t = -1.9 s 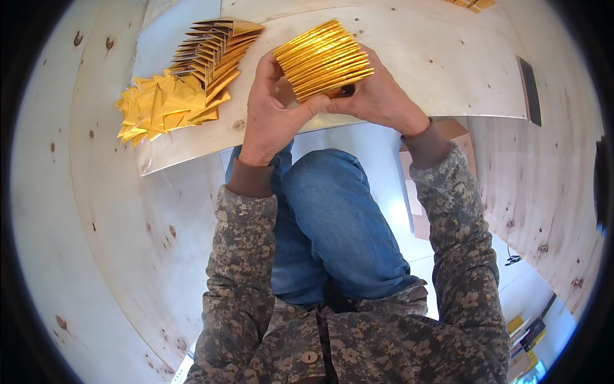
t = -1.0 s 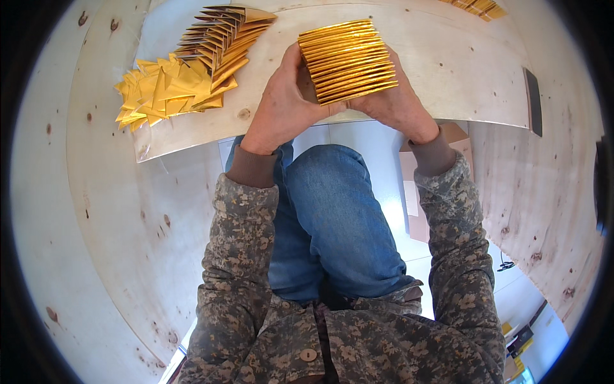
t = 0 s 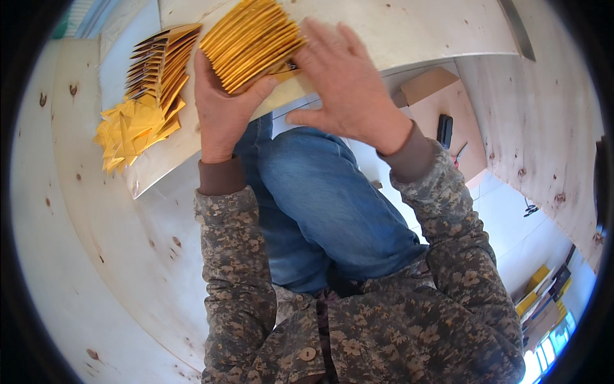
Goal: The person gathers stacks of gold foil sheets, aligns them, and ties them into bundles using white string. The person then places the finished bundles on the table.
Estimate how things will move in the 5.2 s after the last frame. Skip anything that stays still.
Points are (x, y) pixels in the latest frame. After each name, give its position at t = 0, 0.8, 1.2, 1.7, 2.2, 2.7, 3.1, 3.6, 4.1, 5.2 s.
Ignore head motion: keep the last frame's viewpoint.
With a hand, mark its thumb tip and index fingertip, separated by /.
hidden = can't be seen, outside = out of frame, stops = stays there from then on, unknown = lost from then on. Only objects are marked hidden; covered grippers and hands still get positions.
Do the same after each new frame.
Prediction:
stack of folded gold foil sheets: (252, 46) (229, 51) (230, 48) (235, 48) (245, 52) (271, 47) (206, 81) (163, 273) (191, 308) (274, 87)
left hand: (274, 79)/(232, 46) (253, 83)/(215, 53) (257, 80)/(219, 49) (261, 79)/(221, 49) (272, 79)/(230, 48) (285, 82)/(251, 42) (234, 103)/(218, 79) (193, 312)/(160, 250) (225, 340)/(184, 266) (267, 130)/(219, 74)
right hand: (290, 112)/(295, 32) (277, 112)/(296, 30) (270, 105)/(285, 23) (278, 91)/(288, 13) (274, 81)/(263, 37) (280, 79)/(277, 32) (270, 118)/outside (224, 351)/(195, 171) (243, 359)/(198, 271) (291, 122)/(285, 53)

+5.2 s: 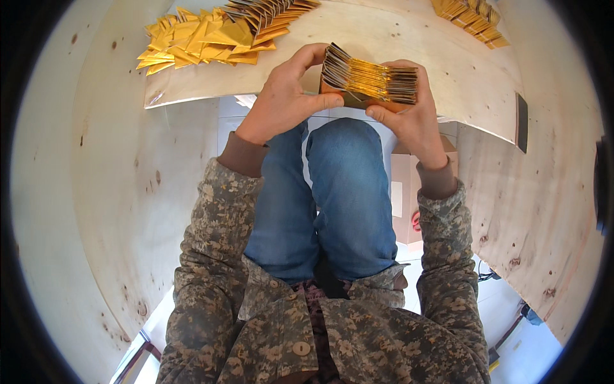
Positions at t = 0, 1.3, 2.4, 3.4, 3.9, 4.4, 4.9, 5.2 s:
stack of folded gold foil sheets: (367, 81) (374, 58) (376, 56) (392, 82) (385, 139) (384, 158) (416, 146) (369, 139)
left hand: (344, 106)/(332, 46) (350, 78)/(341, 36) (353, 86)/(338, 29) (371, 110)/(356, 66) (372, 117)/(336, 75) (399, 138)/(391, 112) (380, 165)/(397, 93) (333, 107)/(340, 92)
right hand: (363, 111)/(387, 65) (372, 79)/(387, 55) (374, 82)/(390, 37) (396, 113)/(401, 63) (420, 125)/(398, 111) (420, 136)/(399, 120) (434, 111)/(412, 94) (437, 160)/(382, 119)

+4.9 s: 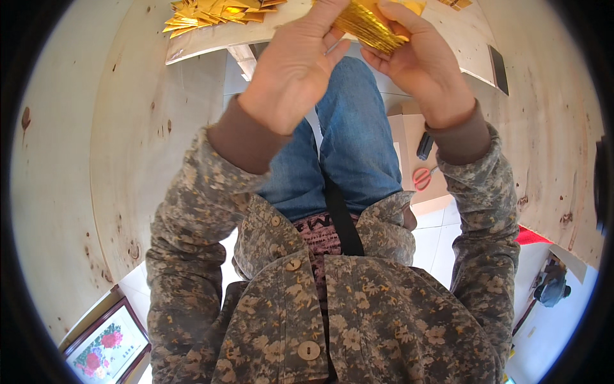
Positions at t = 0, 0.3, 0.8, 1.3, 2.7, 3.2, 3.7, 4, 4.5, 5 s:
stack of folded gold foil sheets: (374, 21) (342, 19) (351, 1) outside (369, 31) (378, 46) (381, 25) (408, 54) (432, 85) (443, 90)
left hand: outside (316, 1)/(323, 11) outside/(335, 5) (351, 12)/outside (369, 63)/(315, 2) (351, 85)/(327, 18) (359, 50)/(327, 18) (379, 82)/(351, 43) (409, 109)/(403, 56) (411, 137)/(418, 123)
right hand: (381, 4)/(370, 6) outside/(345, 3) outside (394, 47)/(328, 50) (389, 56)/(391, 25) (382, 78)/(403, 28) (473, 57)/(417, 9) (458, 56)/(402, 17) (459, 66)/(441, 50) (450, 67)/(435, 60)

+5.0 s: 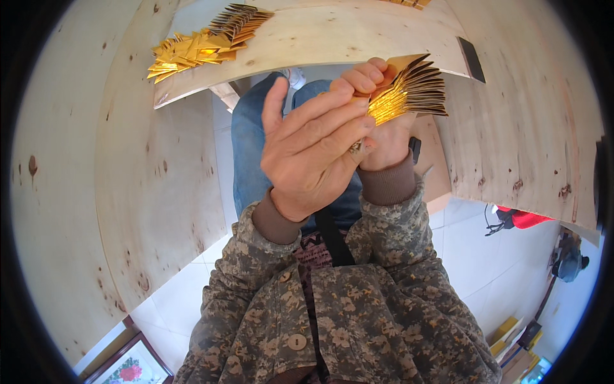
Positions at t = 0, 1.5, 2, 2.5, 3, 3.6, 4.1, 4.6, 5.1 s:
stack of folded gold foil sheets: (398, 98) (372, 81) (318, 32) (304, 16) (313, 21) (313, 27) stops
left hand: (369, 151)/(371, 137) (369, 126)/(331, 57) (301, 47)/(295, 37) (291, 47)/(274, 33) (330, 39)/(309, 13) stops
right hand: (408, 72)/(390, 69) (408, 62)/(373, 38) (362, 12)/(329, 13) (302, 29)/(312, 13) (301, 45)/(310, 25) stops

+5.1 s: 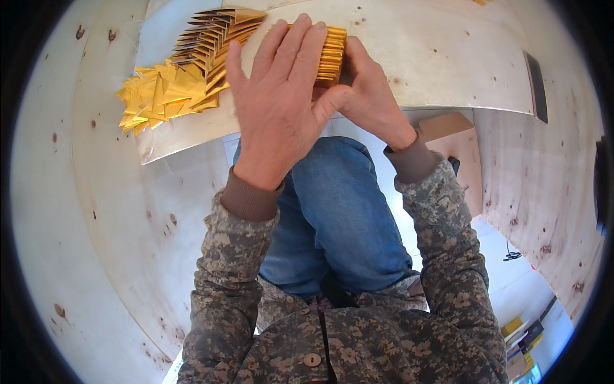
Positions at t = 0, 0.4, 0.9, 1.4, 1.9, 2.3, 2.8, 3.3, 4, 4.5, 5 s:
stack of folded gold foil sheets: (328, 55) (327, 58) (326, 58) (325, 54) (323, 65) (325, 57) (343, 51) (367, 47) (340, 88) (338, 72) (342, 54)
left hand: (355, 87)/(321, 28) (350, 91)/(320, 35) (351, 94)/(317, 35) (350, 91)/(318, 32) (351, 101)/(316, 42) (353, 91)/(318, 35) (306, 84)/(257, 18) (237, 130)/(249, 82) (329, 142)/(286, 78) (311, 105)/(288, 57) (318, 86)/(295, 39)
right hand: (308, 85)/(329, 43) (309, 90)/(328, 46) (305, 93)/(325, 47) (306, 90)/(329, 43) (301, 99)/(324, 53) (306, 90)/(326, 47) (342, 62)/(340, 35) (405, 54)/(366, 36) (355, 127)/(327, 64) (338, 146)/(362, 16) (341, 86)/(348, 36)

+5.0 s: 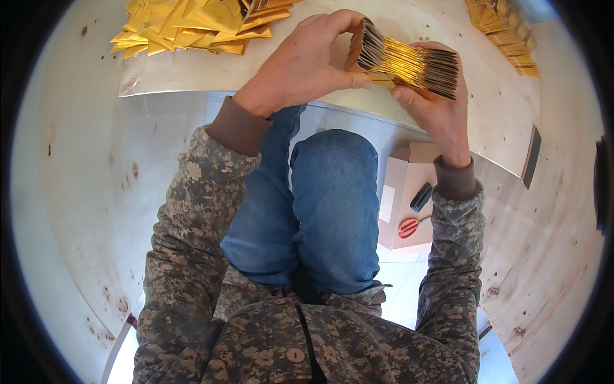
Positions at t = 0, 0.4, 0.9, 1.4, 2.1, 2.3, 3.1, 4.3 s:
stack of folded gold foil sheets: (403, 61) (400, 62) (399, 60) (402, 60) (398, 63) (400, 65) (485, 235) (408, 383)
left hand: (361, 79)/(362, 23) (359, 84)/(357, 18) (369, 90)/(368, 17) (380, 95)/(378, 20) (374, 89)/(361, 27) (375, 96)/(358, 33) (417, 326)/(374, 203) outside
right hand: (390, 90)/(416, 48) (391, 87)/(415, 49) (392, 87)/(414, 49) (394, 86)/(417, 50) (387, 87)/(413, 56) (390, 93)/(413, 57) (472, 261)/(452, 163) (437, 340)/(407, 288)

